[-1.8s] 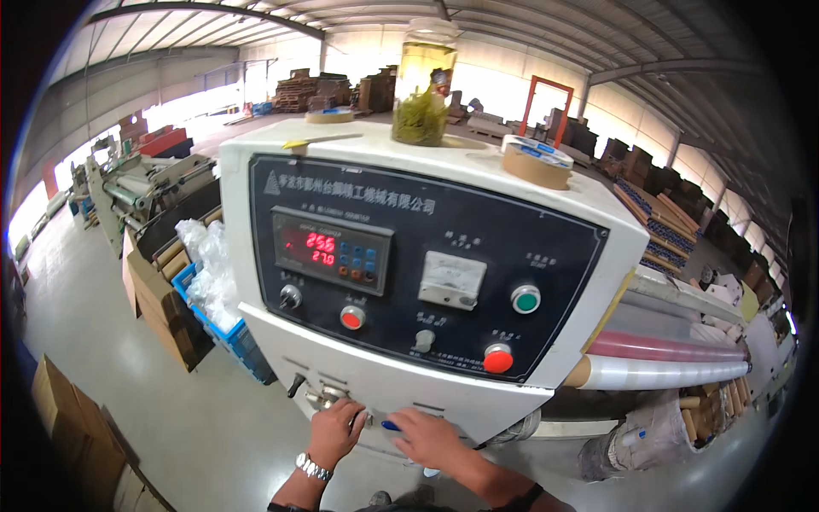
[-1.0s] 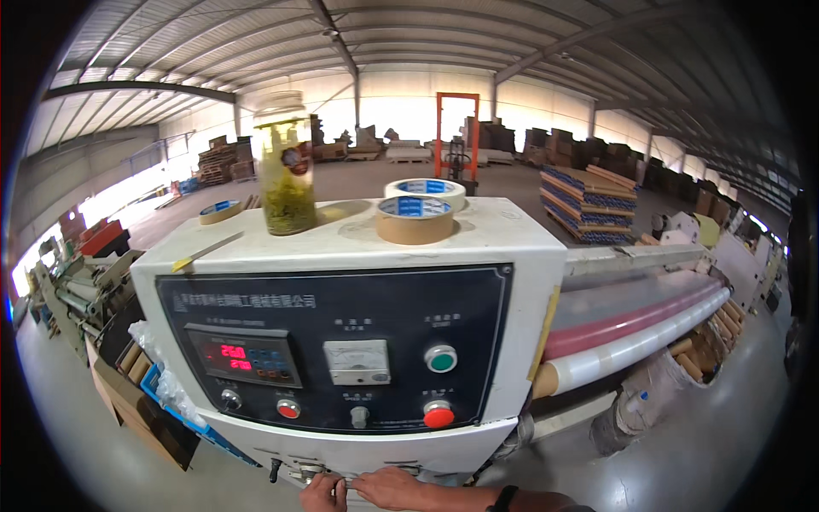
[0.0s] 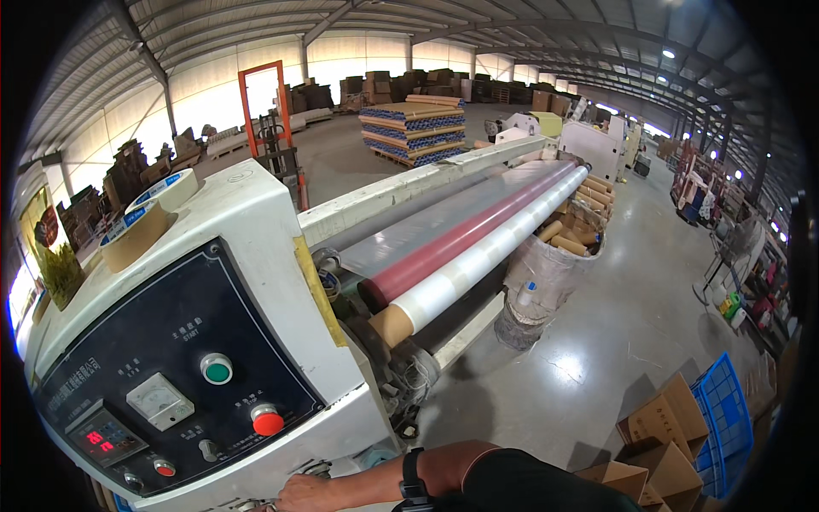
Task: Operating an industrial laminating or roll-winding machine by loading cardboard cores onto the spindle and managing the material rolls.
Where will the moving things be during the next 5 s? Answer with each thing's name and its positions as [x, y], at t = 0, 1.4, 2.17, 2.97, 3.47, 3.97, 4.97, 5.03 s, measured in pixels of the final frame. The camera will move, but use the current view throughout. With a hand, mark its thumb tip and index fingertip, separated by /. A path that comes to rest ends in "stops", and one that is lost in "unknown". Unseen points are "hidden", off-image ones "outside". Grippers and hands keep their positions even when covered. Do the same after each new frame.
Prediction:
long roll of clear plastic film: [493, 250] [493, 250] [493, 250] [534, 221] [528, 209] [509, 230] [474, 273] [474, 273]
thin cutting blade: hidden hidden hidden hidden hidden [454, 168] [404, 285] [401, 291]
left hand: [271, 510]/[268, 507] [280, 497]/[278, 502] outside [465, 328]/[454, 294] [465, 294]/[453, 260] [458, 276]/[433, 269] [376, 304]/[371, 302] [377, 306]/[372, 304]
right hand: outside/[298, 509] [303, 498]/[304, 493] [307, 495]/[307, 490] [545, 368]/[538, 359] [541, 252]/[538, 247] [463, 169]/[464, 175] [415, 277]/[408, 278] [410, 283]/[403, 285]

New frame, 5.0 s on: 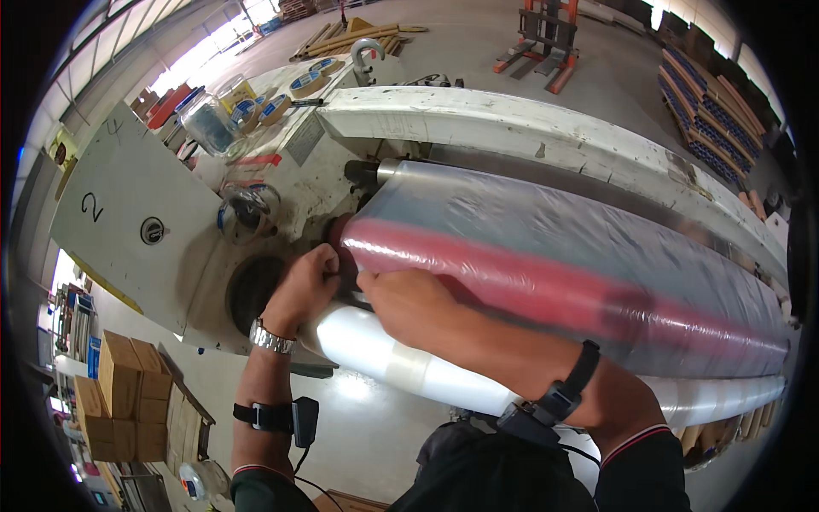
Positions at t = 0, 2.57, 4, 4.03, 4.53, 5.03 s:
long roll of clear plastic film: [473, 387] hidden [664, 399] [666, 400] [736, 398] [764, 395]

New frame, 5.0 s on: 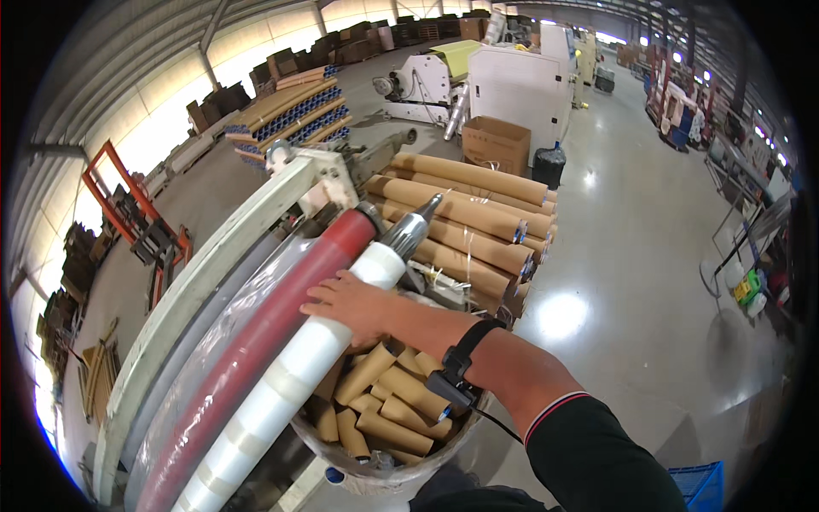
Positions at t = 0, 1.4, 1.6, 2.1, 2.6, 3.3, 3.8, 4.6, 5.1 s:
long roll of clear plastic film: [282, 390] [483, 170] [495, 165] [544, 159] [667, 129] [754, 367] [732, 457] hidden hidden
left hand: [197, 499]/[200, 488] [456, 194]/[445, 193] [487, 171]/[482, 166] [568, 135]/[551, 120] [668, 115]/[652, 98] [727, 308]/[728, 306] [752, 351]/[754, 350] [735, 459]/[736, 459] [661, 317]/[650, 309]
right hand: [355, 341]/[308, 309] [537, 101]/[525, 103] [545, 105]/[533, 108] [631, 127]/[617, 123] [677, 188]/[698, 167] [759, 346]/[754, 347] unknown

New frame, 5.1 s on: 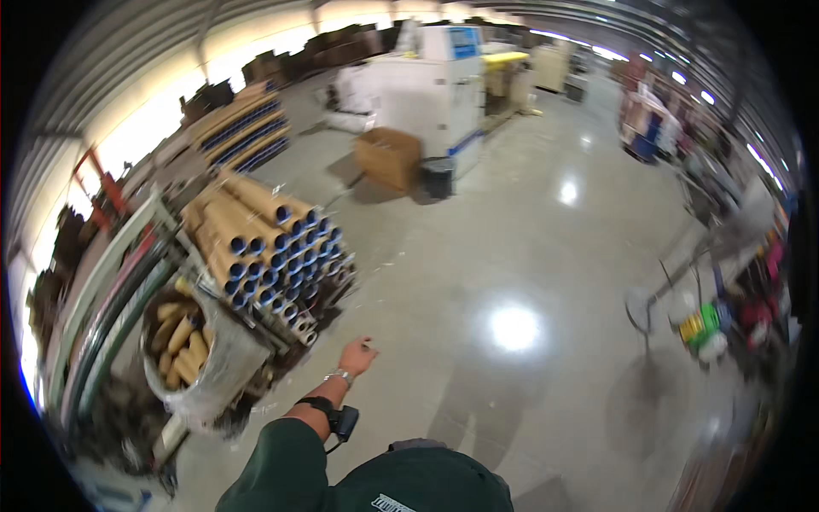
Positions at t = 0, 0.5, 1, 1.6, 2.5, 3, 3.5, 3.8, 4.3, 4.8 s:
long cardboard core: [253, 195] [253, 195] [240, 206] [227, 261] [283, 208] [247, 232] [193, 283] [192, 327] stops
left hand: [375, 354]/[366, 342] [282, 288]/[263, 282] [271, 227]/[253, 220] [243, 335]/[228, 347] [201, 244]/[198, 244] [150, 258]/[154, 261] [120, 321]/[121, 312] [205, 367]/[198, 378] [176, 340]/[181, 342] [155, 306]/[157, 312]
right hand: outside [501, 369]/[500, 375] [368, 202]/[367, 200] [231, 219]/[225, 231] [325, 142]/[324, 136] [304, 148]/[307, 149] [234, 173]/[229, 181] [152, 300]/[152, 302] [170, 311]/[171, 309] [173, 295]/[177, 288]

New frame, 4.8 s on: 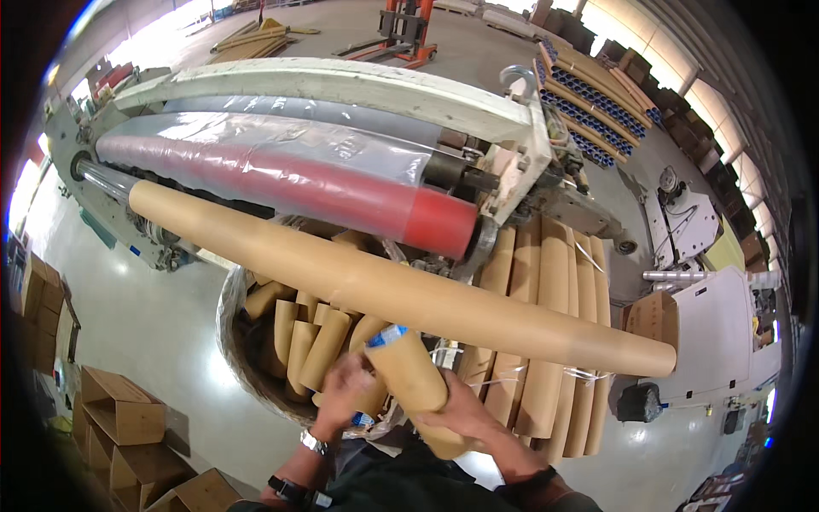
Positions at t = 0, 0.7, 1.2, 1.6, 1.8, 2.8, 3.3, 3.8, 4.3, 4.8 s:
long cardboard core: [390, 292] [351, 280] [280, 261] [230, 226] [211, 219] [128, 176] [113, 168] [86, 164] stops
short cardboard core: [416, 384] [596, 410] [540, 326] [359, 271] [310, 252] hidden hidden hidden hidden hidden
left hand: [370, 377]/[362, 347] [199, 208]/[225, 209] [179, 192]/[190, 195] [138, 172]/[150, 175] [134, 173]/[144, 176] [93, 287]/[94, 288] [71, 214]/[64, 212] [72, 180]/[69, 178] [65, 179]/[68, 180] [66, 185]/[69, 183]
right hand: [418, 411]/[434, 368] [594, 447]/[616, 406] [543, 356]/[547, 302] [348, 298]/[348, 239] [304, 284]/[301, 232] [124, 200]/[133, 165] [137, 142]/[145, 125] [124, 147]/[137, 130] stops

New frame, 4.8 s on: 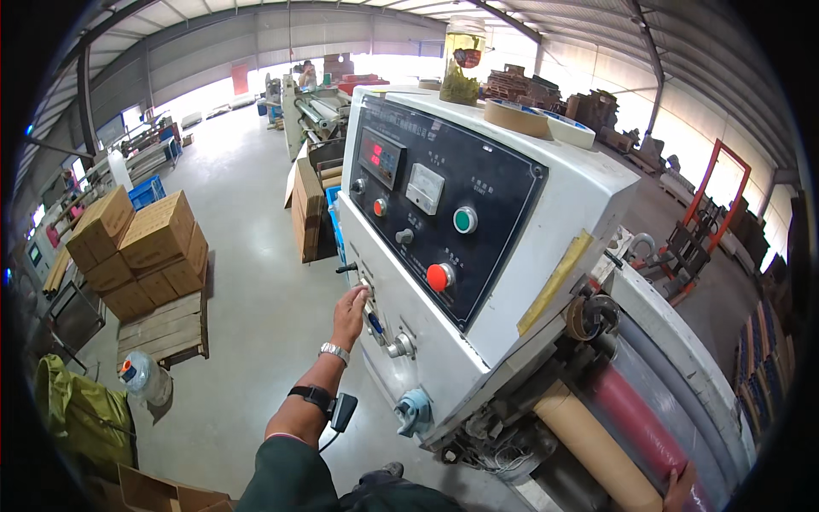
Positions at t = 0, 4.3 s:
right hand: [672, 470]/[686, 460] outside

